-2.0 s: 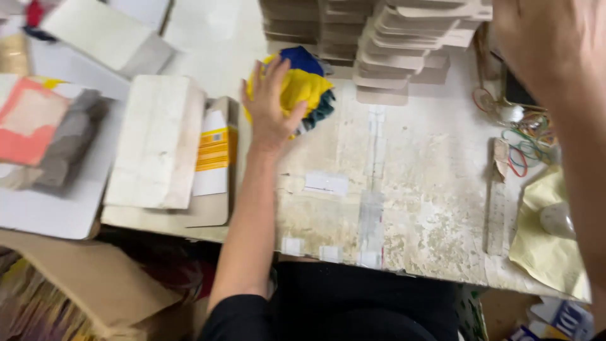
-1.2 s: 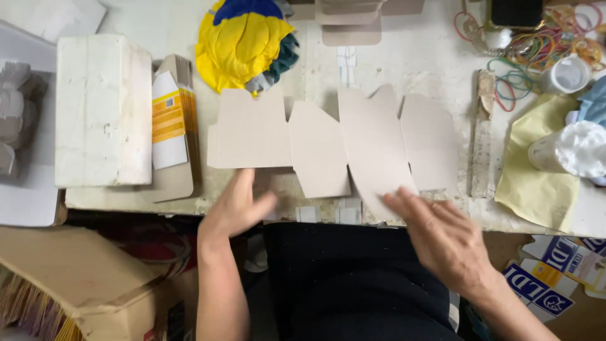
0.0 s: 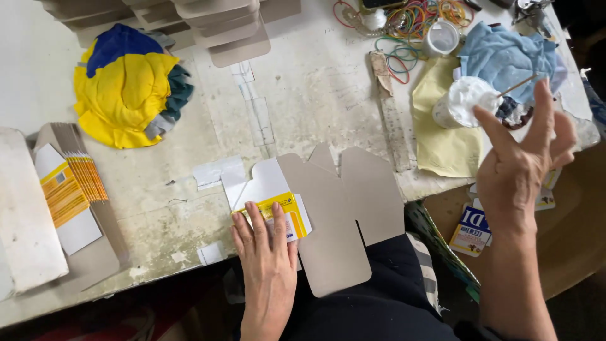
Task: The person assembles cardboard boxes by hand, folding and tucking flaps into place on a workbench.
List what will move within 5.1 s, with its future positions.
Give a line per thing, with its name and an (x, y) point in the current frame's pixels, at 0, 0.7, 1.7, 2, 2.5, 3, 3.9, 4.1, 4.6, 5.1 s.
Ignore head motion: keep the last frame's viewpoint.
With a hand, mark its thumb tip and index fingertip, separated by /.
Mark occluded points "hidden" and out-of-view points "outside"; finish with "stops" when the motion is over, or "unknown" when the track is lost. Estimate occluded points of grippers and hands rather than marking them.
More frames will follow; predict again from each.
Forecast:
cardboard box blank with yellow print: (317, 210) (314, 214) (312, 213) (312, 215) (313, 214) (312, 214) (316, 215) (313, 209) (295, 209) (292, 204)
left hand: (295, 241)/(273, 205) (304, 242)/(277, 210) (307, 241)/(276, 208) (308, 241)/(276, 208) (306, 242)/(275, 210) (304, 240)/(274, 209) (302, 245)/(268, 213) (290, 240)/(267, 210) (282, 235)/(261, 205) (279, 233)/(261, 201)
right hand: (515, 147)/(480, 128) (360, 195)/(349, 172) (318, 199)/(305, 194) (316, 198)/(301, 194) (331, 223)/(315, 224) (327, 212)/(308, 204) (415, 228)/(424, 185) (415, 207)/(449, 163) (336, 215)/(343, 170) (321, 208)/(302, 175)

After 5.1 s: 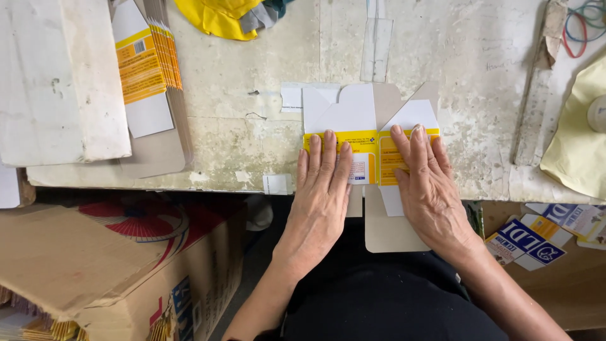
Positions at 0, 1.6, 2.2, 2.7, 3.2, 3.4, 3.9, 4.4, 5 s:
yellow and blue cloth pad: (230, 13) (341, 180) (242, 98) stops
cardboard box blank with yellow print: (377, 159) (399, 157) (390, 163) (386, 168) (382, 169) (387, 177) hidden hidden hidden
cardboard box blank with yellow print: hidden hidden hidden hidden hidden (407, 38) (367, 149) (391, 163) (386, 150)
left hand: (347, 185)/(343, 145) (371, 196)/(378, 165) (366, 162)/(377, 130) (388, 181)/(388, 144) (386, 182)/(385, 144) (384, 180)/(384, 144) (364, 179)/(358, 159) (335, 183)/(326, 136) (355, 175)/(344, 136)
right hand: (404, 174)/(412, 130) (401, 168)/(423, 124) (401, 172)/(424, 122) unknown

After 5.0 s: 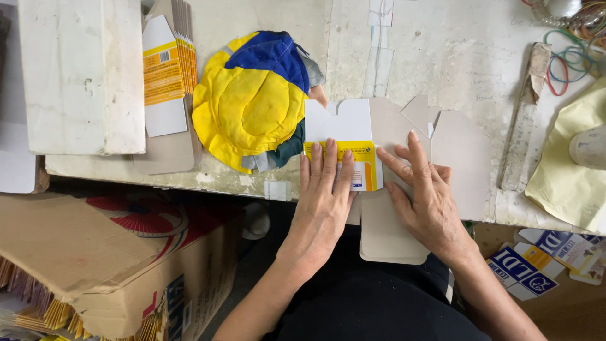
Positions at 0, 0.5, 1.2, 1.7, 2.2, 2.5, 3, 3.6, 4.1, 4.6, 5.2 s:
cardboard box blank with yellow print: (383, 169) (383, 171) (384, 170) (386, 171) (388, 172) (389, 173) (388, 172) (374, 166) (373, 163) (376, 167) (375, 167)
left hand: (353, 190)/(345, 153) (354, 190)/(343, 152) (355, 192)/(344, 152) (354, 192)/(345, 152) (355, 194)/(345, 152) (356, 194)/(344, 153) (354, 192)/(346, 154) (355, 191)/(344, 150) (355, 189)/(344, 150) (343, 172)/(335, 121) (352, 189)/(339, 139)
right hand: (389, 185)/(413, 136) (389, 183)/(408, 135) (392, 164)/(379, 145) (408, 184)/(386, 172) (412, 209)/(386, 198) (476, 188)/(502, 151) (445, 192)/(516, 118) (388, 175)/(414, 125) (386, 174)/(403, 133) (388, 173)/(408, 130) (386, 180)/(398, 134)

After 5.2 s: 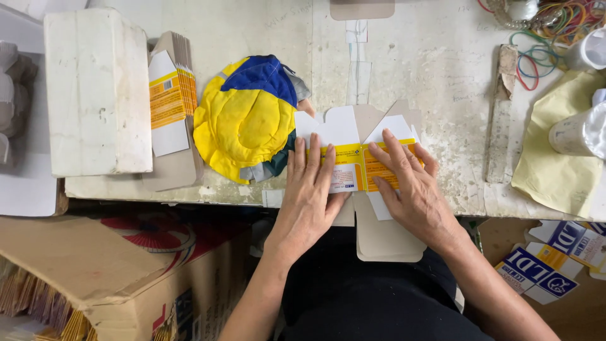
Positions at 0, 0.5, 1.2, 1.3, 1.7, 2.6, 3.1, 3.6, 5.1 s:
yellow and blue cloth pad: (251, 117) (251, 117) (251, 117) (250, 113) (318, 161) (315, 236) (313, 161) (257, 147) (235, 126)
cardboard box blank with yellow print: (365, 170) (363, 167) (366, 172) (366, 170) (381, 174) (373, 171) (378, 174) (370, 170) (375, 195)
left hand: (347, 194)/(329, 147) (336, 157)/(316, 115) (302, 142)/(297, 102) (274, 131)/(277, 93) (359, 171)/(365, 140) (349, 250)/(354, 225) (358, 166)/(364, 137) (283, 189)/(300, 159) (371, 195)/(362, 166)
right hand: (377, 182)/(381, 137) (377, 178)/(389, 132) (379, 179)/(386, 137) (380, 179)/(388, 137) (383, 179)/(399, 134) (396, 173)/(399, 135) (392, 172)/(398, 135) (393, 170)/(394, 135) (457, 260)/(434, 201)

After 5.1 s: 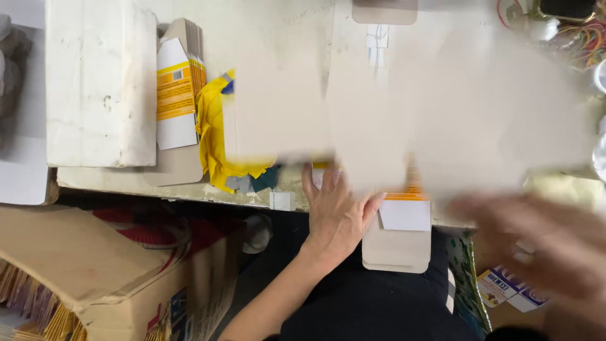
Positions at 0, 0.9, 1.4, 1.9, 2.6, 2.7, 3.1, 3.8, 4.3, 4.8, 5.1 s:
cardboard box blank with yellow print: (398, 114) (379, 173) (383, 180) (383, 176) (386, 179) (384, 176) (385, 178) (384, 177) (394, 179) (392, 180) (380, 178)
left hand: (382, 200)/(376, 171) (332, 192)/(327, 151) (354, 201)/(340, 161) (358, 199)/(341, 161) (360, 199)/(342, 161) (360, 199)/(342, 161) (361, 199)/(344, 162) (359, 201)/(341, 162) (360, 199)/(342, 162) (357, 199)/(341, 162) (354, 198)/(340, 161)
right hand: (469, 272)/(453, 212) (379, 187)/(402, 138) (378, 200)/(396, 143) (390, 187)/(397, 144) (410, 202)/(385, 187) (410, 188)/(382, 168) (415, 203)/(384, 192) (410, 196)/(380, 180) (474, 196)/(509, 158) (478, 198)/(546, 135) (401, 190)/(435, 141)

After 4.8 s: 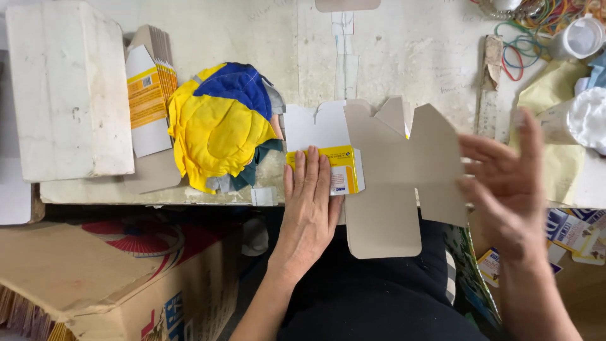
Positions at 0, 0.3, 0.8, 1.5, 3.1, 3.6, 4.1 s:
cardboard box blank with yellow print: (373, 172) (361, 171) (354, 170) (355, 173) (363, 173) stops
left hand: (341, 194)/(322, 159) (339, 194)/(321, 157) (341, 196)/(321, 157) (341, 196)/(323, 158) (373, 190)/(366, 156) stops
right hand: (458, 183)/(521, 115) (385, 181)/(411, 130) (373, 177)/(371, 140) (375, 182)/(375, 144) (415, 120)/(377, 99) unknown

